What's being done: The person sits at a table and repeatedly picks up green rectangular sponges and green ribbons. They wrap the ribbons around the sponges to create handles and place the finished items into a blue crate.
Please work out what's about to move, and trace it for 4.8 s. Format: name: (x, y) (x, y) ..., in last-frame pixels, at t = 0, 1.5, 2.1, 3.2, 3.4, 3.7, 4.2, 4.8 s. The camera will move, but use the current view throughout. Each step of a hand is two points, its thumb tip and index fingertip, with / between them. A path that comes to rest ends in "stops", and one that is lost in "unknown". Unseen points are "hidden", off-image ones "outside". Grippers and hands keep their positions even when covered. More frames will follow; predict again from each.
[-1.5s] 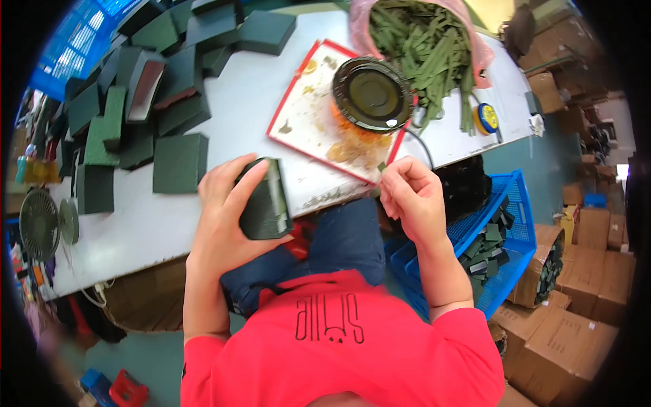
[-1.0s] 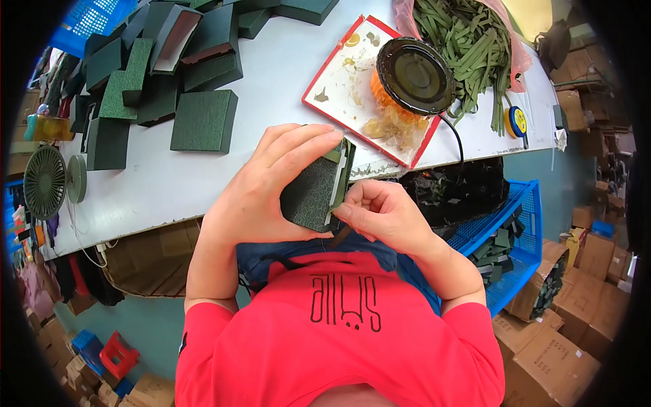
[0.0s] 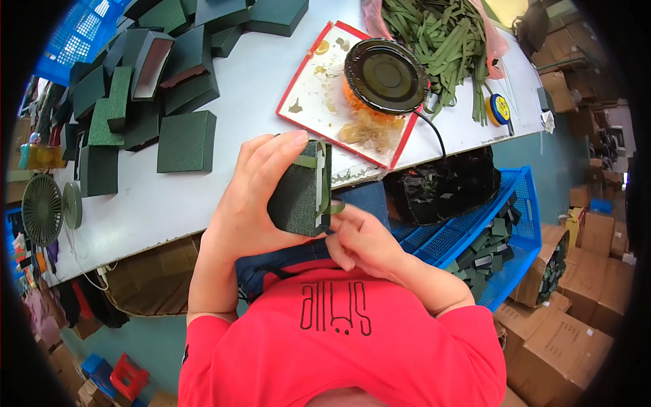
dark green box: (301, 190) (290, 194) (299, 213) (299, 217) (309, 216) (285, 222) (158, 288) hidden
green ribbon: (336, 208) (365, 183) (361, 254) (334, 232) (334, 232) (344, 218) hidden hidden
left hand: (312, 222)/(307, 136) (300, 232)/(288, 147) (307, 254)/(304, 150) (296, 238)/(319, 174) (301, 239)/(330, 179) (294, 254)/(290, 177) (174, 297)/(148, 271) (219, 256)/(218, 257)
right hand: (334, 223)/(310, 215) (413, 117)/(405, 127) (337, 193)/(344, 206) (330, 193)/(329, 211) (325, 189)/(332, 209) (365, 163)/(348, 158) (428, 157)/(429, 153) (458, 153)/(451, 142)

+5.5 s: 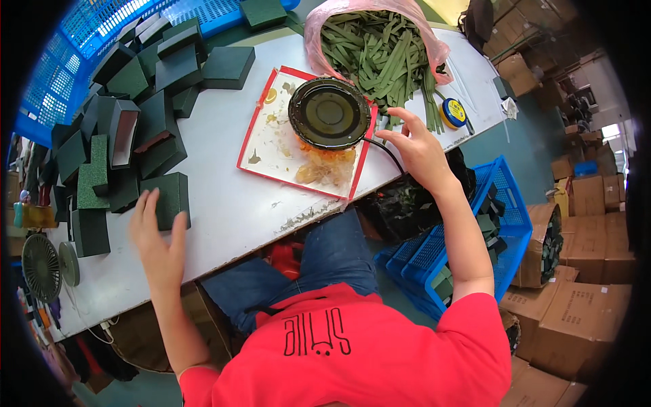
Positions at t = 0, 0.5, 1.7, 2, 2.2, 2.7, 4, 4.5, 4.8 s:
dark green box: (166, 200) (211, 219) (222, 215) (222, 216) (222, 216) (223, 216) (268, 241) (255, 227) (261, 241)
green ribbon: (384, 123) (384, 123) (359, 153) (363, 150) (359, 151) (356, 146) hidden (285, 238) (312, 237)
left hand: (176, 220)/(159, 197) (208, 253)/(208, 204) (239, 238)/(212, 183) (240, 238)/(212, 184) (240, 238)/(212, 184) (239, 238)/(212, 185) (277, 268)/(275, 209) (274, 254)/(255, 191) (282, 272)/(257, 204)
right hand: (397, 144)/(385, 135) (401, 142)/(392, 130) (368, 151)/(363, 151) (368, 151)/(365, 152) (365, 145)/(363, 151) (362, 147)/(365, 153) (285, 257)/(296, 263) (303, 274)/(303, 288) (336, 218)/(318, 213)

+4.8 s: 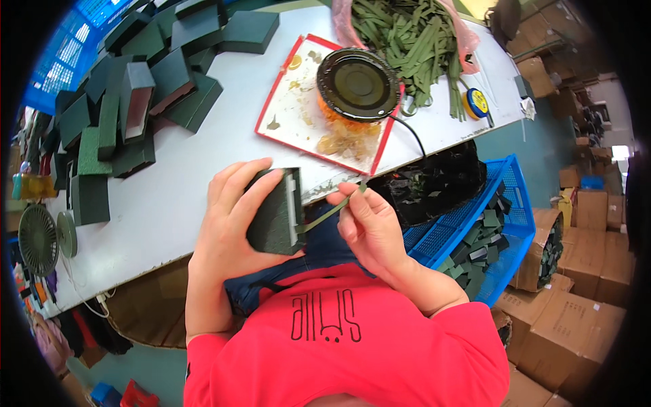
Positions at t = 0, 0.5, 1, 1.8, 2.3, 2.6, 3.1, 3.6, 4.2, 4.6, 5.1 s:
dark green box: (276, 212) (243, 218) (261, 212) (267, 212) (282, 223) (281, 226) (284, 222) (285, 225) (205, 204) (177, 192) (222, 190)
green ribbon: (331, 212) (333, 199) (333, 187) (325, 212) (329, 249) (329, 251) (330, 235) (316, 236) (206, 124) (141, 181) (223, 190)
green ribbon: hidden hidden hidden hidden hidden hidden hidden hidden hidden (414, 112) (426, 135)
left hand: (294, 247)/(276, 171) (261, 250)/(238, 183) (277, 246)/(260, 177) (282, 249)/(266, 171) (297, 259)/(285, 173) (296, 261)/(286, 174) (291, 252)/(291, 180) (290, 254)/(294, 188) (185, 195)/(180, 176) (176, 206)/(162, 221) (238, 228)/(223, 160)
right hand: (356, 194)/(337, 187) (408, 161)/(393, 150) (388, 127)/(382, 134) (378, 151)/(376, 159) (311, 200)/(319, 203) (307, 203)/(319, 209) (314, 194)/(313, 204) (305, 201)/(309, 213) (414, 119)/(413, 106) (420, 123)/(424, 114) (433, 146)/(429, 148)

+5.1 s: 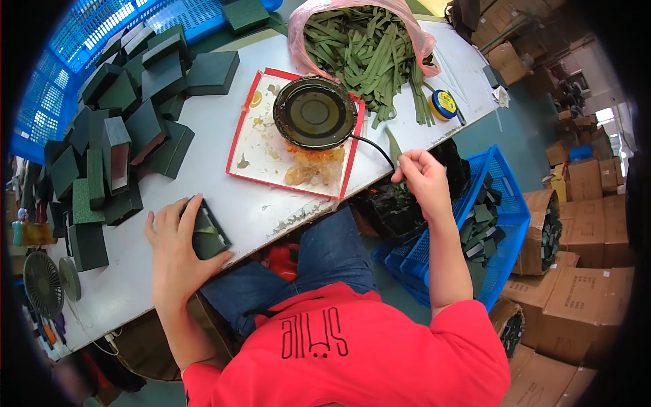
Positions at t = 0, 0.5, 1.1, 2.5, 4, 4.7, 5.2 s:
dark green box: (204, 230) (302, 282) (274, 265) (244, 239) (254, 243) (227, 249) (246, 246)
green ribbon: (205, 230) (289, 249) (268, 273) (239, 248) (252, 255) (222, 259) (245, 258)
green ribbon: (394, 148) (378, 156) (352, 171) (282, 249) (303, 245) (309, 219) (320, 223)
left hand: (225, 263)/(202, 202) (290, 326)/(329, 233) (291, 307)/(272, 220) (264, 273)/(246, 201) (272, 267)/(255, 208) (246, 277)/(220, 214) (263, 276)/(247, 213)
right hand: (402, 157)/(398, 159) (342, 249)/(335, 246) (350, 176)/(343, 182) (289, 249)/(296, 256) (308, 237)/(288, 231) (376, 171)/(365, 169) (344, 146)/(336, 158)

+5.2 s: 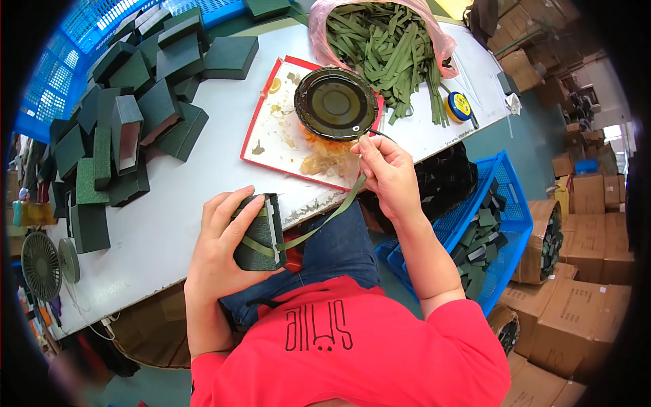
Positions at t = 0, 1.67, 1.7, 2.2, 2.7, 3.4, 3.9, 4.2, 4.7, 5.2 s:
dark green box: (257, 233) (278, 252) (279, 252) (275, 251) (262, 233) (197, 241) (134, 330) hidden hidden hidden
dark green box: (91, 228) (91, 228) (91, 228) (91, 228) (91, 228) (91, 228) (91, 228) (91, 228) (127, 234) (192, 208)
green ribbon: (255, 245) (276, 264) (277, 264) (271, 260) (254, 241) (195, 250) hidden hidden hidden hidden
green ribbon: (334, 215) (311, 259) (311, 259) (309, 261) (304, 222) (273, 204) hidden hidden hidden hidden
left hand: (272, 265)/(261, 200) (280, 273)/(292, 219) (280, 273)/(292, 219) (282, 270)/(284, 209) (280, 263)/(252, 183) (226, 265)/(178, 207) (149, 340)/(120, 321) (103, 267)/(84, 266) (109, 252)/(101, 233) (190, 209)/(168, 176)
right hand: (363, 139)/(353, 150) (297, 230)/(313, 243) (297, 229)/(312, 242) (300, 223)/(306, 238) (318, 236)/(319, 237) (358, 203)/(351, 207) (396, 173)/(388, 172) (424, 139)/(416, 147) (420, 115)/(414, 124) (421, 81)/(423, 80)

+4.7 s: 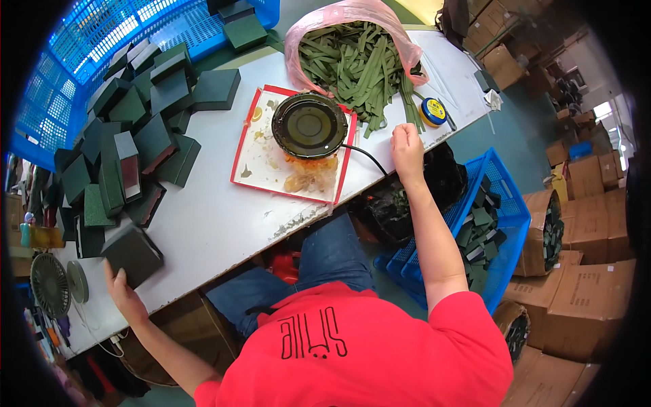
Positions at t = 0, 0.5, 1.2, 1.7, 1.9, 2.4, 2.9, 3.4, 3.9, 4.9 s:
dark green box: (133, 255) (191, 228) (230, 233) (202, 250) (199, 248) (220, 225) (226, 225) (224, 227) (238, 249) (234, 249)
green ribbon: hidden hidden (386, 122) (387, 145) (387, 193) (338, 184) (335, 188) (332, 204) (273, 266) (266, 259)
left hand: (117, 272)/(108, 255) (190, 230)/(168, 201) (247, 254)/(218, 203) (215, 290)/(191, 216) (212, 287)/(186, 216) (236, 251)/(206, 196) (244, 250)/(215, 194) (245, 252)/(216, 196) (262, 275)/(241, 204) (260, 272)/(237, 205)
right hand: (395, 125)/(391, 134) (395, 92)/(396, 91) (389, 129)/(388, 124) (385, 179)/(381, 170) (371, 189)/(374, 186) (342, 160)/(337, 170) (335, 154)/(336, 167) (336, 165)/(338, 177) (270, 264)/(281, 269) (296, 223)/(287, 219)

